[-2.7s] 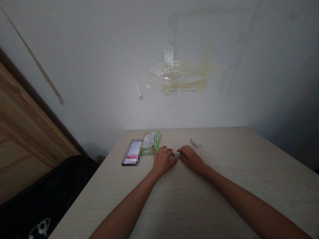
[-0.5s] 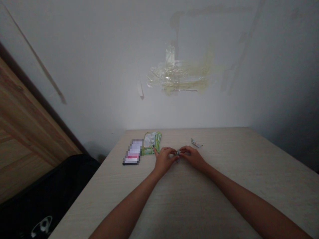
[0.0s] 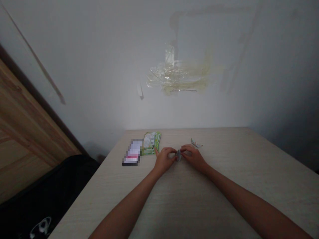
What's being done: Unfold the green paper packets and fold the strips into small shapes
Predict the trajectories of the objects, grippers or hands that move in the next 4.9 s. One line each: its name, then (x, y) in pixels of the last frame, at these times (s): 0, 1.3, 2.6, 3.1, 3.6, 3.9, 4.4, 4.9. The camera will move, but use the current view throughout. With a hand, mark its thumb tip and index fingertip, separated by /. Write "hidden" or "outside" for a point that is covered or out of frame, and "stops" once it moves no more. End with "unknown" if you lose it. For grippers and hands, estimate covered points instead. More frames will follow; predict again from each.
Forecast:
right hand: (182, 153)/(180, 152) (182, 156)/(178, 157) stops

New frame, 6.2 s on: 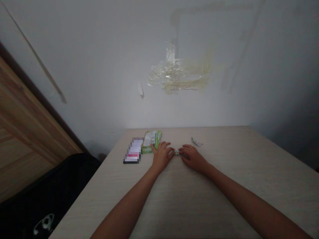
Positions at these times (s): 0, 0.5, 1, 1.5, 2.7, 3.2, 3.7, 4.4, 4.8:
left hand: (174, 153)/(175, 151) (175, 157)/(176, 157) stops

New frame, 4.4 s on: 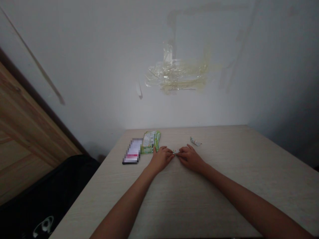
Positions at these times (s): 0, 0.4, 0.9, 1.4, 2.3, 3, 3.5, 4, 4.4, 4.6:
left hand: (174, 156)/(175, 157) (175, 156)/(176, 157) (175, 156)/(175, 156) (175, 156)/(175, 157) (175, 156)/(175, 157) (176, 157)/(177, 156) (175, 153)/(176, 149) (176, 153)/(176, 153) stops
right hand: (180, 158)/(175, 157) (180, 158)/(176, 156) (179, 157)/(175, 156) (179, 157)/(175, 156) (179, 157)/(177, 158) (180, 154)/(180, 150) (181, 153)/(180, 149) (179, 153)/(178, 152) stops

